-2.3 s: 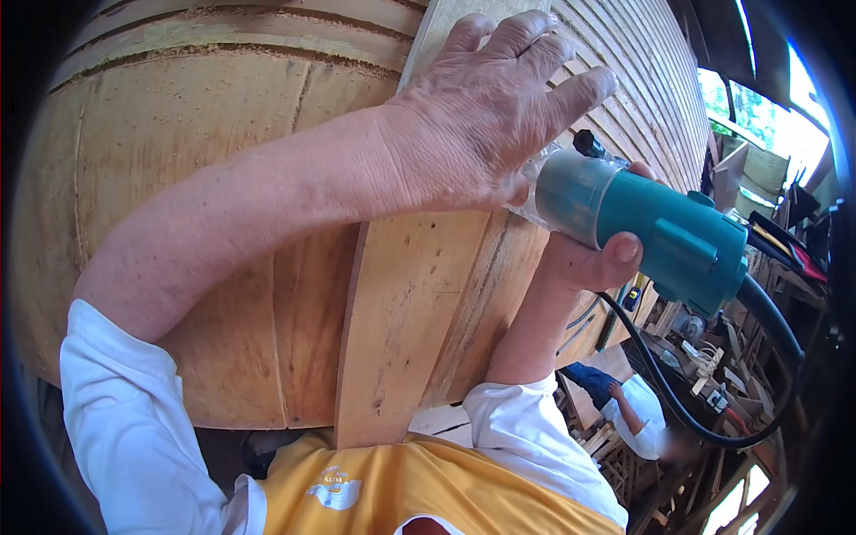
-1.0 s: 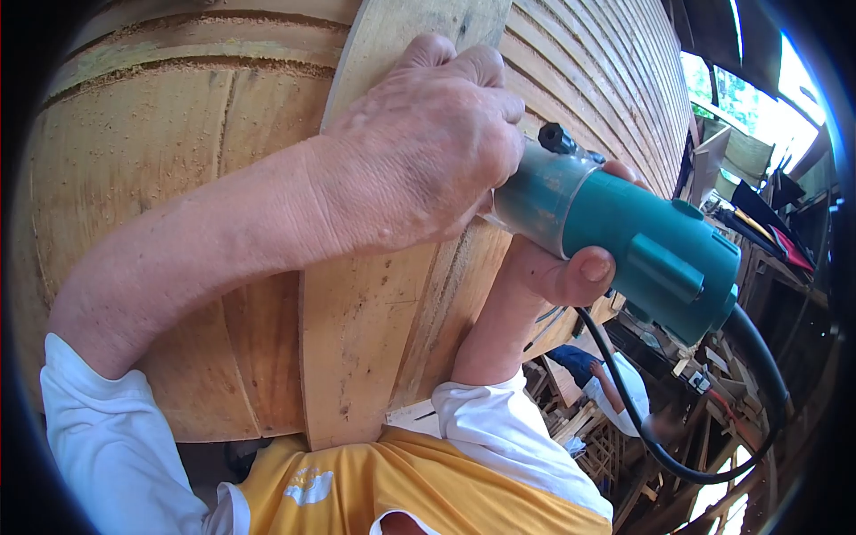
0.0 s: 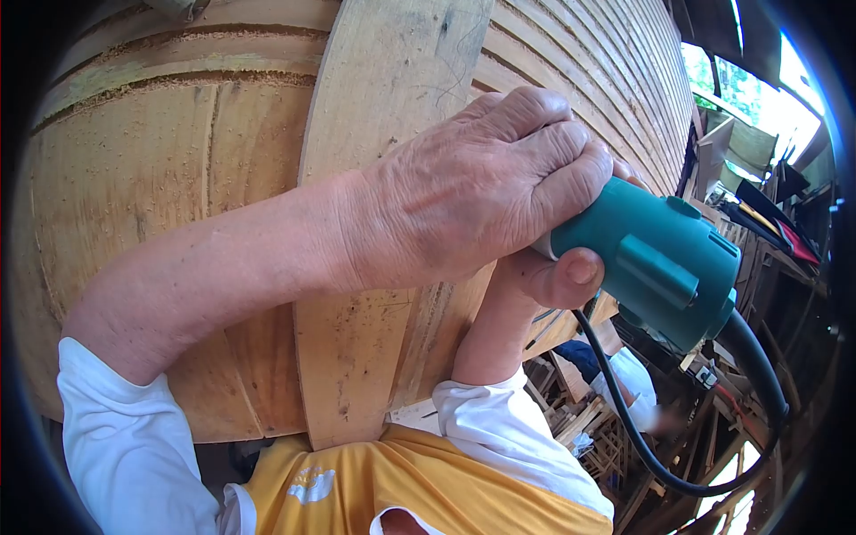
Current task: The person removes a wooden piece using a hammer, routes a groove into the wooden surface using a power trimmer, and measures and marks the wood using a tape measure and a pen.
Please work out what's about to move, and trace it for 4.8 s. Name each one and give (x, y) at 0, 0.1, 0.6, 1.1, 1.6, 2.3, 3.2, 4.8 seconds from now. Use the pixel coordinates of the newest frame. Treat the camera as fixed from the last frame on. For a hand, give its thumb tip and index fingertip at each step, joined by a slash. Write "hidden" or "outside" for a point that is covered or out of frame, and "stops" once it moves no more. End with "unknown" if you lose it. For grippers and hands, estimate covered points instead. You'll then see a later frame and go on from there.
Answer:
teal power trimmer: (629, 247) (626, 250) (630, 232) (634, 207) (595, 189) (599, 168) (642, 226) (573, 351)
left hand: (542, 225)/(607, 162) (542, 224)/(609, 163) (534, 209)/(616, 149) (537, 188)/(639, 119) (441, 3)/(475, 7) (441, 34)/(413, 46) (494, 5)/outside (672, 397)/(673, 358)
right hand: (584, 255)/(630, 170) (581, 259)/(635, 176) (592, 241)/(625, 156) (604, 216)/(621, 134) (617, 218)/(674, 160) (634, 192)/(671, 134) (689, 273)/(701, 195) (595, 416)/(617, 350)

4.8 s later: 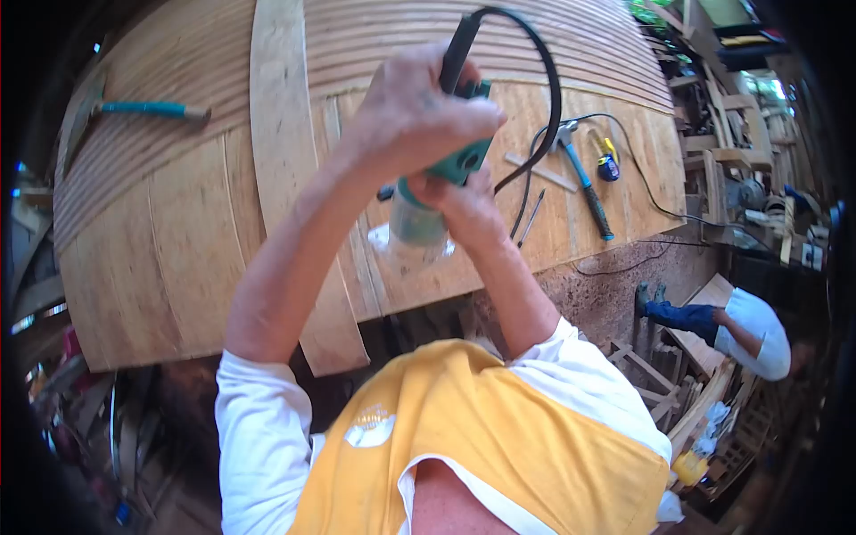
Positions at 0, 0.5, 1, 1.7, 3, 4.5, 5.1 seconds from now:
teal power trimmer: (439, 174) (491, 106) (525, 65) (505, 29) (496, 26) stops

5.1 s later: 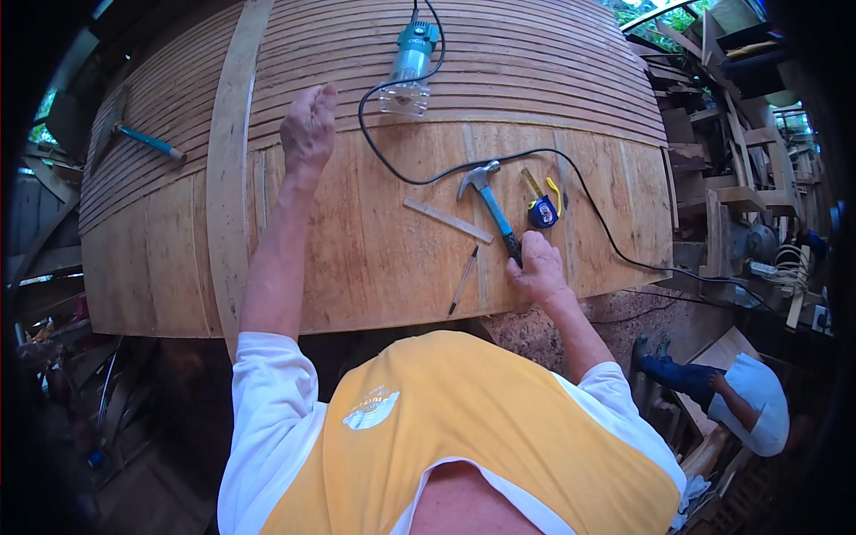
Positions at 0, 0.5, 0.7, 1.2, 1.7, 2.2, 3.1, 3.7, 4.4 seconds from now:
teal power trimmer: (412, 64) (414, 59) (422, 65) (510, 79) (518, 66) (525, 53) stops
claw hammer with blue and black handle: (496, 214) (518, 241) (521, 239) (542, 260) (542, 259) (542, 259) (542, 259) (542, 259) hidden
blue tape measure: (542, 213) (542, 213) (542, 213) (542, 213) (581, 188) (616, 165) (609, 132) (379, 102) (178, 218)
pen: (463, 280) (463, 280) (463, 280) (463, 280) (463, 280) (459, 268) (389, 232) (337, 206) (187, 279)
small thin wooden strip: (448, 221) (448, 221) (448, 221) (448, 221) (448, 221) (448, 221) (455, 237) (329, 148) (168, 247)
left hand: (338, 89)/(330, 93) (433, 64)/(395, 39) (441, 59)/(402, 41) (516, 47)/(494, 38) unknown
right hand: (513, 263)/(525, 247) (540, 284)/(549, 271) (543, 284)/(551, 271) (559, 302)/(566, 287) unknown

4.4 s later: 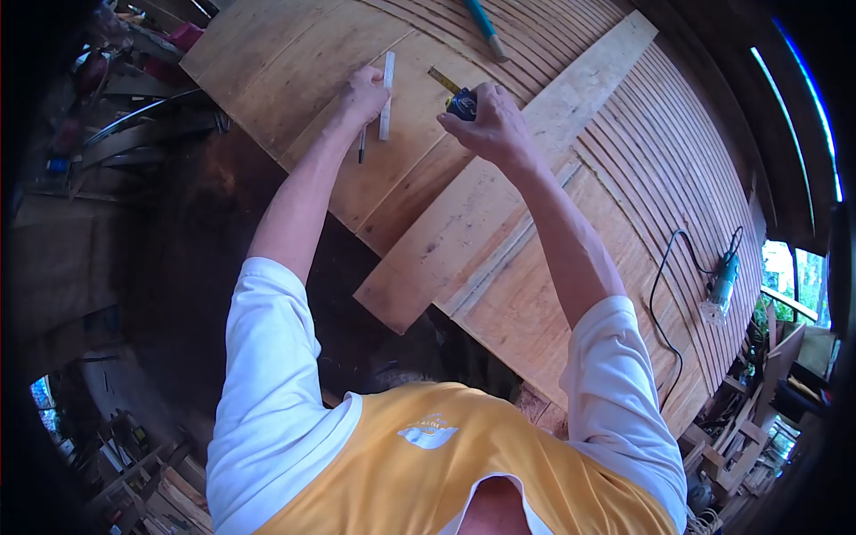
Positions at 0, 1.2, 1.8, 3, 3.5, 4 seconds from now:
claw hammer with blue and black handle: hidden (623, 413) (569, 290) hidden (559, 107) (523, 193)
blue tape measure: (464, 104) (436, 105) stops
pen: (362, 142) (352, 123) stops
left hand: (388, 89)/(380, 78) (483, 215)/(485, 197) (548, 209)/(529, 232) unknown
right hand: (447, 121)/(480, 103) (610, 426)/(616, 426) (613, 335)/(603, 285) unknown

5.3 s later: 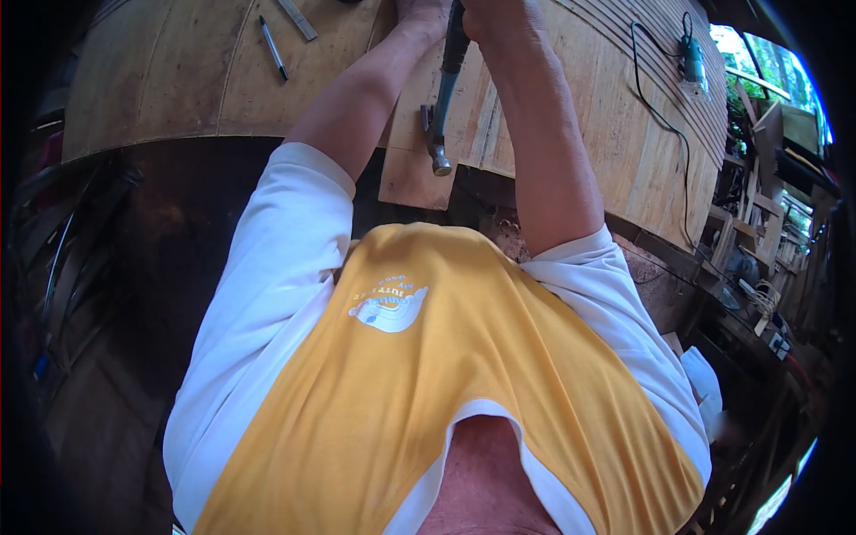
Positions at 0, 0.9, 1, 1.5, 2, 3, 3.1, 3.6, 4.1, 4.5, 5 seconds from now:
claw hammer with blue and black handle: (448, 78) (460, 136) (505, 130) (509, 144) (668, 173) (679, 184) stops
small thin wooden strip: (297, 17) (297, 17) (297, 17) (297, 17) (297, 17) outside outside (616, 91) (640, 142) (632, 141) (591, 122)
long wooden plank: (419, 114) (419, 114) (419, 114) (419, 114) (419, 114) (419, 114) (419, 114) (419, 114) (419, 114) (419, 114) outside
left hand: outside outside outside outside outside (287, 5)/(282, 4) (288, 7)/(285, 7) (608, 108)/(607, 106) (797, 279)/(816, 208) (670, 142)/(652, 64) (455, 184)/(415, 127)
right hand: outside (447, 66)/(478, 93) (447, 82)/(476, 112) (451, 20)/(470, 55) (625, 143)/(636, 144) (591, 125)/(603, 108) (586, 115)/(597, 95) (604, 100)/(594, 100) (637, 146)/(641, 151) (629, 144)/(632, 150) (586, 114)/(587, 113)

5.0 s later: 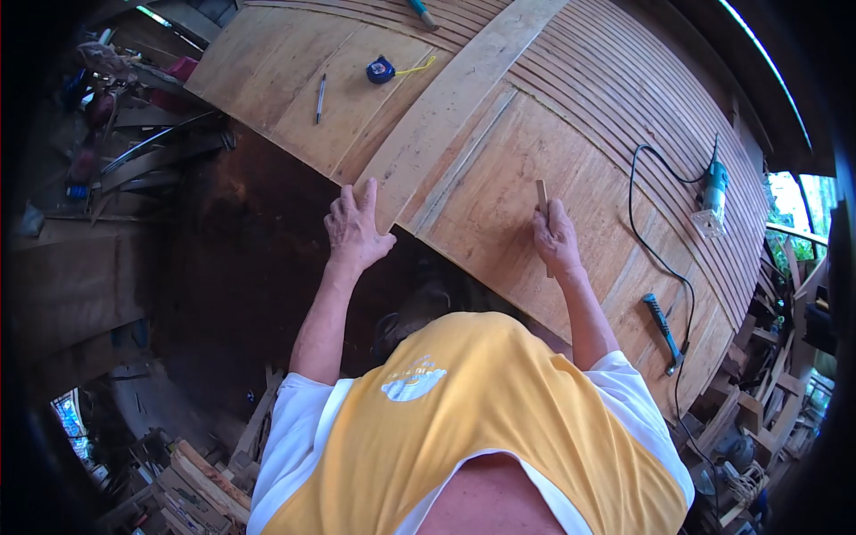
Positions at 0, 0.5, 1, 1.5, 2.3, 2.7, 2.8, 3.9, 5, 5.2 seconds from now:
small thin wooden strip: (544, 225) (537, 206) (542, 204) (584, 256) (586, 254) (599, 234) (594, 227) (658, 239) (624, 296) (617, 276)
long wooden plank: (457, 91) (494, 118) (532, 138) (539, 175) (501, 171) (514, 164) (516, 163) (444, 109) (433, 109) (430, 110)
left hand: (389, 239)/(368, 180) (447, 276)/(429, 213) (453, 311)/(447, 251) (482, 315)/(474, 254) (442, 295)/(436, 238) (463, 295)/(454, 237) (464, 293)/(454, 234) (371, 208)/(359, 148) (383, 194)/(366, 146) (388, 191)/(371, 145)
right hand: (539, 215)/(543, 215) (525, 186)/(528, 193) (523, 179)/(524, 192) (574, 238)/(580, 243) (584, 242)/(588, 242) (600, 220)/(599, 220) (594, 215)/(596, 212) (678, 228)/(672, 227) (653, 298)/(649, 299) (651, 273)/(643, 274)

